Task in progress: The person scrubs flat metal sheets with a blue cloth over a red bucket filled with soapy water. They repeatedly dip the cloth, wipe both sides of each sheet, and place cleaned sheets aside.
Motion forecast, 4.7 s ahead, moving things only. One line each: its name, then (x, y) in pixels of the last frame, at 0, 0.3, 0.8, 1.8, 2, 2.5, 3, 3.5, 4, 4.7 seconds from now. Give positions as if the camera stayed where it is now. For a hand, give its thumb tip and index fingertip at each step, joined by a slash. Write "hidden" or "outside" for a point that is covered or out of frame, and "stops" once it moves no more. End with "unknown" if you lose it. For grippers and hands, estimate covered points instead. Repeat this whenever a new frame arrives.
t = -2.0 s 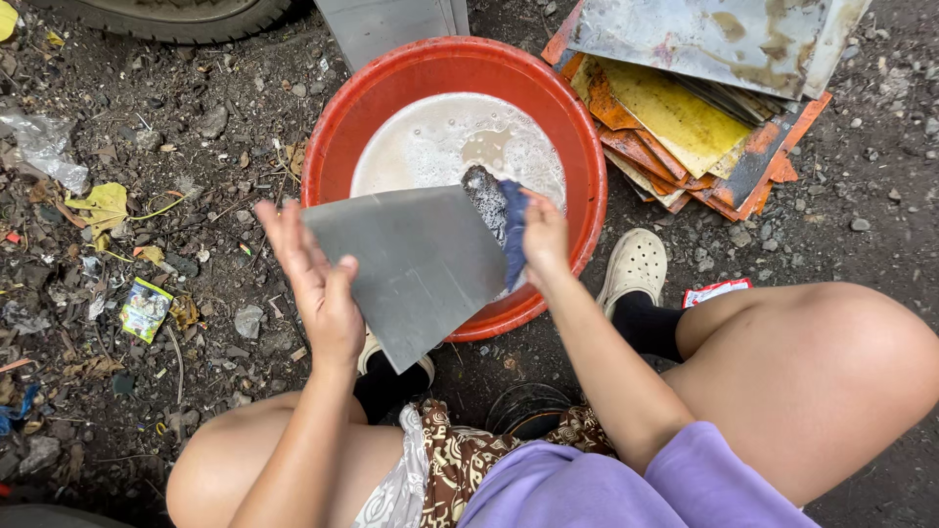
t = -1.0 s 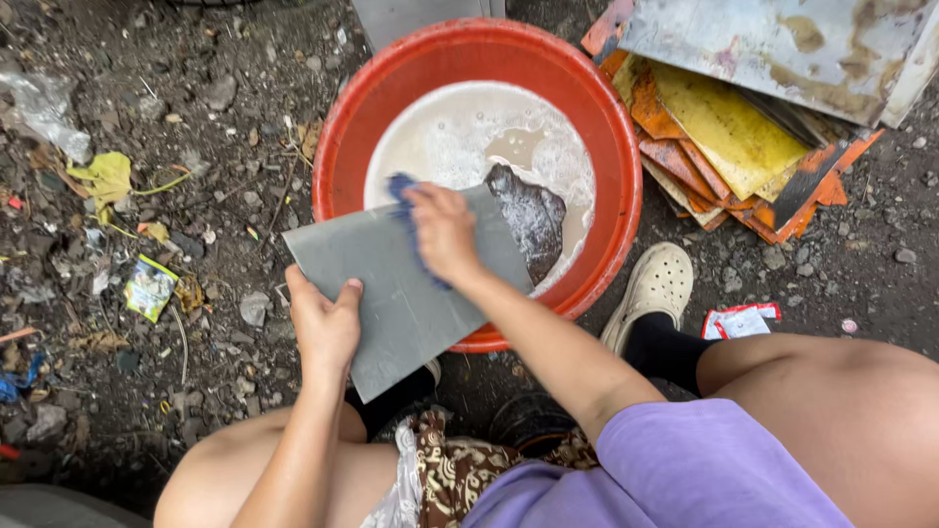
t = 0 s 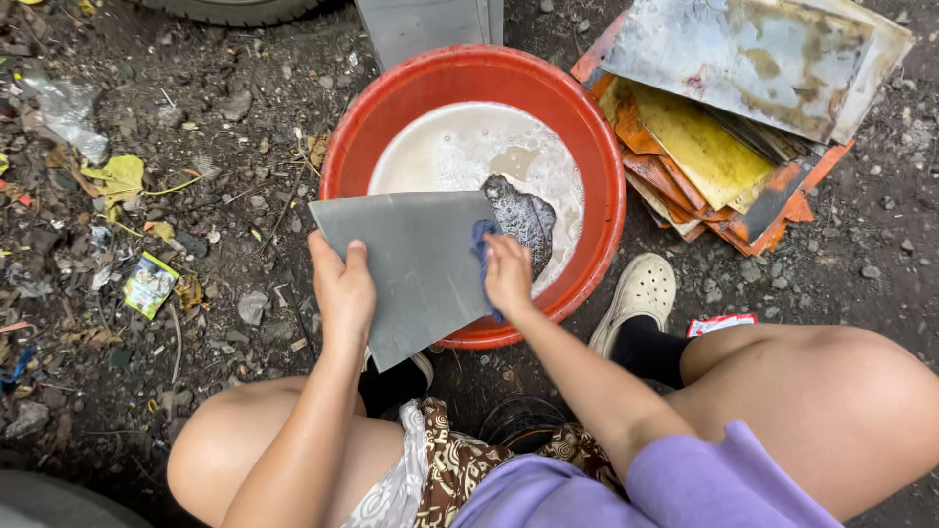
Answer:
clean gray metal sheet: (411, 268) (415, 261) (413, 269) (393, 260) (396, 265) (414, 274) (410, 260) (410, 262) (402, 271) (318, 22)
blue cloth: (484, 252) (380, 222) (491, 230) (449, 255) (486, 250) (485, 269) (365, 206) (488, 198) (517, 293) (526, 246)
left hand: (354, 239)/(339, 221) (355, 239)/(337, 219) (369, 263)/(331, 249) (318, 240)/(316, 241) (323, 240)/(322, 240) (339, 248)/(330, 242) (366, 255)/(327, 241) (367, 256)/(331, 242) (349, 250)/(319, 229) outside
right hand: (489, 243)/(481, 229) (403, 253)/(393, 233) (494, 227)/(490, 213) (460, 274)/(449, 259) (488, 244)/(481, 233) (492, 286)/(484, 265) (377, 220)/(365, 202) (493, 216)/(484, 200) (522, 302)/(515, 289) (446, 72)/outside

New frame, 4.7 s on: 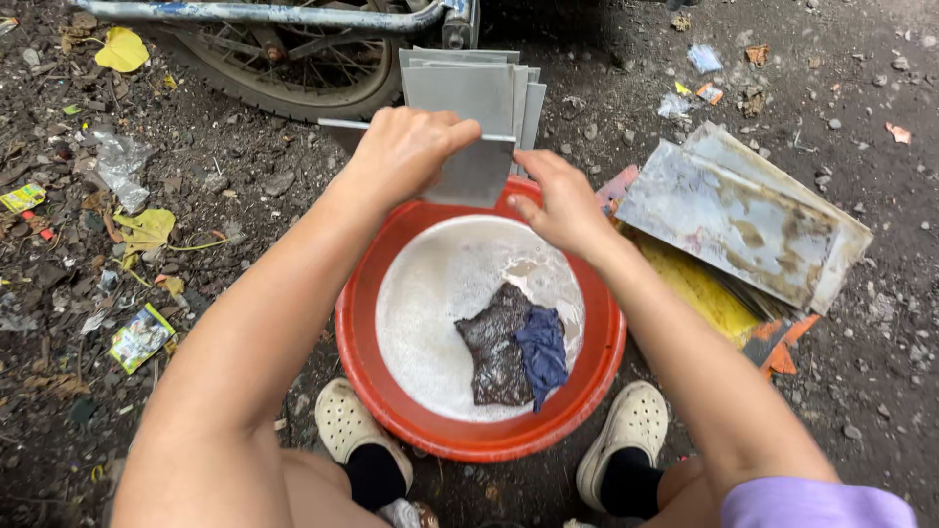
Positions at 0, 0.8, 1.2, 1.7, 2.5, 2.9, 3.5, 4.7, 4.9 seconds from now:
clean gray metal sheet: (433, 164) (473, 107) (474, 122) stops
rust-stained metal sheet: (726, 223) (726, 223) (737, 204) (690, 195) (425, 266) (436, 287) (454, 289) stops
blue cloth: (541, 352) (541, 352) (541, 352) (541, 352) (553, 288) (534, 252) (557, 265) (440, 250) (512, 245)
left hand: (444, 145)/(459, 139) (476, 76)/(486, 62) (618, 174)/(609, 160) (608, 167)/(612, 169) (327, 263)/(330, 258) (353, 293)/(355, 286) (405, 272)/(387, 254) (422, 303)/(386, 262) (425, 297)/(392, 252)
right hand: (513, 205)/(517, 154) (597, 271)/(583, 252) (652, 227)/(643, 209) (737, 236)/(738, 218) (561, 283)/(542, 261) (547, 274)/(523, 260) (558, 276)/(549, 260) (450, 262)/(460, 248) (508, 246)/(516, 237)

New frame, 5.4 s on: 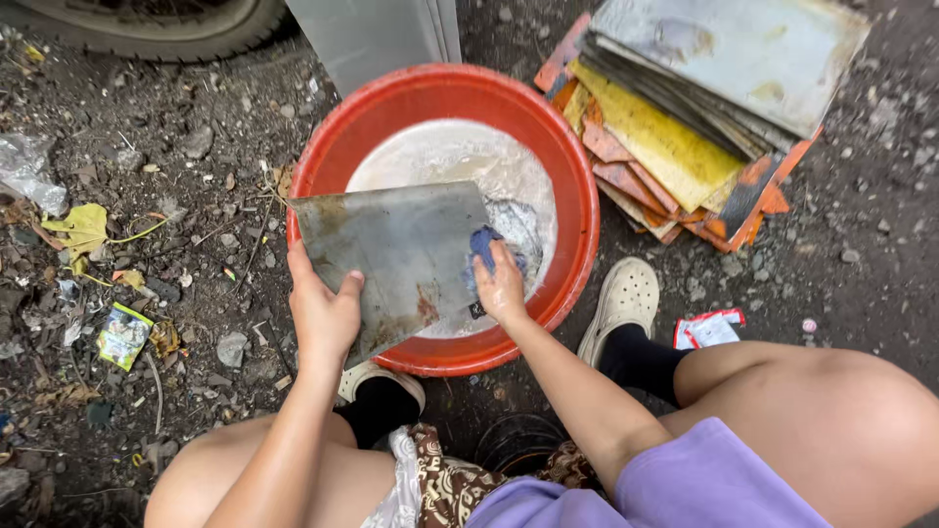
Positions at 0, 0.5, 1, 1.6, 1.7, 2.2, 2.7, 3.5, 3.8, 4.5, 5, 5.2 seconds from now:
rust-stained metal sheet: (396, 264) (396, 258) (397, 262) (407, 252) (407, 254) (414, 250) (407, 262) (402, 255) (393, 242) (405, 251) (414, 239) (402, 245)
blue cloth: (487, 249) (468, 276) (417, 229) (479, 188) (480, 189) (382, 232) (411, 227) (464, 239) (443, 259) (489, 254) (380, 227) (482, 220)
left hand: (354, 263)/(296, 218) (360, 277)/(306, 231) (355, 274)/(294, 233) (367, 276)/(315, 228) (365, 270)/(311, 222) (373, 289)/(319, 227) (370, 288)/(313, 227) (360, 271)/(304, 222) (360, 271)/(299, 221) (370, 275)/(309, 222) stops
right hand: (472, 247)/(485, 228) (465, 288)/(478, 269) (418, 239)/(423, 224) (482, 189)/(486, 183) (484, 189)/(487, 181) (402, 245)/(398, 224) (416, 225)/(423, 205) (461, 242)/(467, 229) (449, 274)/(454, 251) (490, 255)/(492, 240) (387, 263)/(389, 244) (471, 214)/(477, 202)

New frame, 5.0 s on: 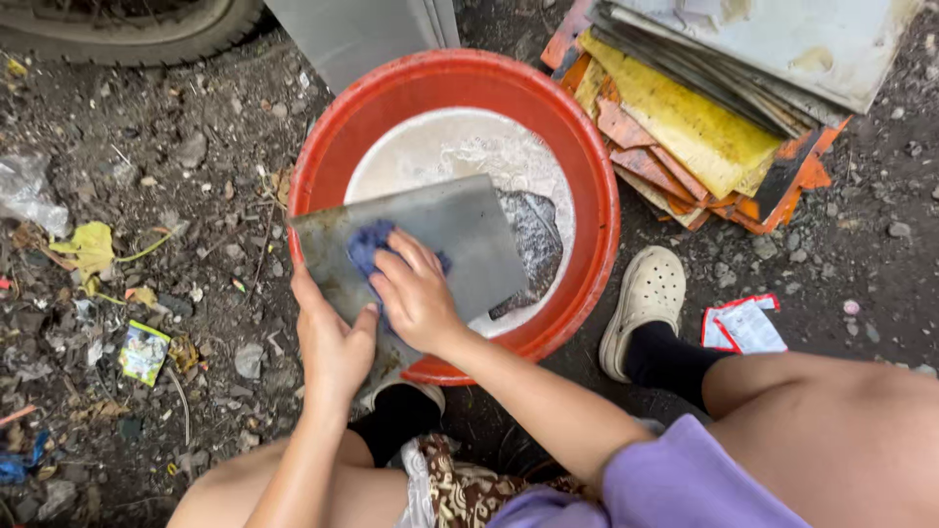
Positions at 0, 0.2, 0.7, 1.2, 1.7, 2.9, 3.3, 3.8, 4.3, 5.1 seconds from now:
rust-stained metal sheet: (411, 264) (399, 270) (402, 278) (401, 275) (409, 264) (406, 272) (402, 274) (414, 289) (409, 296) (436, 285)
blue cloth: (376, 249) (486, 232) (471, 178) (412, 301) (396, 278) (405, 177) (491, 261) (519, 289) (480, 247) (396, 200)
left hand: (365, 303)/(295, 248) (365, 302)/(297, 253) (365, 309)/(298, 260) (361, 304)/(292, 256) (359, 301)/(298, 254) (365, 305)/(300, 259) (357, 301)/(296, 263) (371, 310)/(311, 265) (375, 313)/(310, 265) (368, 268)/(320, 212)
right hand: (387, 286)/(388, 265) (474, 225)/(480, 211) (467, 185)/(470, 168) (422, 322)/(424, 299) (404, 316)/(404, 295) (412, 193)/(411, 173) (485, 273)/(487, 256) (508, 288)/(509, 272) (483, 246)/(487, 231) (385, 236)/(365, 165)

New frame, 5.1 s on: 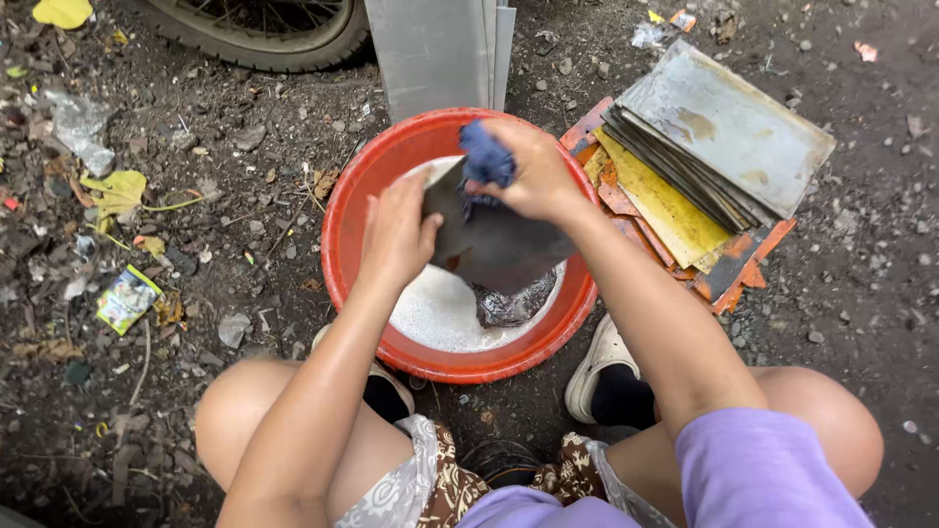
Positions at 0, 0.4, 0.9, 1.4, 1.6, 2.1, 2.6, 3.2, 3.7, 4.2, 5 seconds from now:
rust-stained metal sheet: (491, 235) (523, 143) (448, 199) (440, 254) (442, 253) (450, 239) (447, 259) stops
blue cloth: (486, 158) (643, 136) (555, 230) (508, 202) (513, 215) (524, 189) (483, 220) (484, 240) (509, 207) (448, 253) (507, 245)
left hand: (436, 217)/(422, 158) (433, 231)/(393, 231) (401, 211)/(390, 195) (389, 257)/(383, 249) (390, 259)/(382, 254) (416, 238)/(377, 204) (414, 257)/(382, 229) (415, 259)/(379, 234) (415, 255)/(382, 230) (413, 258)/(378, 228) (416, 257)/(378, 222)
right hand: (467, 185)/(475, 126) (630, 121)/(665, 108) (547, 217)/(556, 204) (524, 218)/(504, 202) (529, 230)/(509, 219) (532, 192)/(515, 168) (475, 221)/(488, 190) (475, 243)/(479, 223) (511, 218)/(513, 203) (442, 279)/(456, 248) (508, 253)/(517, 238)

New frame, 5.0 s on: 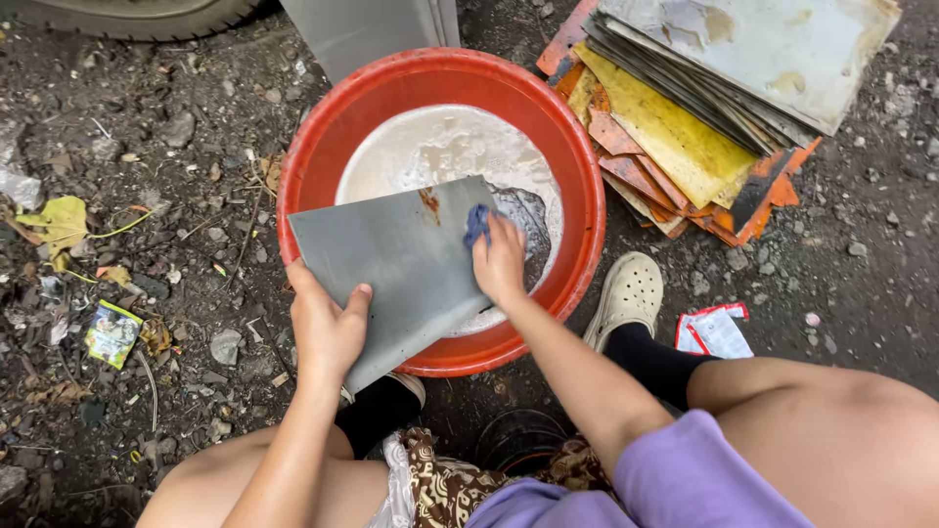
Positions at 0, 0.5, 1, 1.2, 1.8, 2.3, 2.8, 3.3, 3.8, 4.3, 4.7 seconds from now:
rust-stained metal sheet: (399, 274) (399, 280) (396, 281) (396, 275) (402, 267) (450, 310) (362, 280) (377, 267) (377, 262) (375, 252) (372, 261)
blue cloth: (478, 226) (494, 240) (426, 184) (484, 225) (496, 258) (599, 218) (430, 275) (468, 245) (437, 200) (481, 135) (496, 163)
left hand: (361, 289)/(305, 255) (361, 291)/(313, 255) (357, 289)/(309, 258) (357, 283)/(309, 254) (350, 274)/(318, 231) (435, 344)/(469, 335) (299, 294)/(275, 245) (332, 291)/(303, 262) (328, 286)/(296, 263) (325, 285)/(308, 266) (301, 267)/(303, 250)
right hand: (481, 236)/(489, 215) (490, 254)/(492, 231) (441, 201)/(427, 169) (483, 245)/(481, 212) (520, 287)/(503, 256) (603, 217)/(610, 193) (432, 275)/(424, 247) (478, 278)/(467, 236) (455, 219)/(425, 183) (502, 171)/(481, 153) (493, 153)/(492, 145)

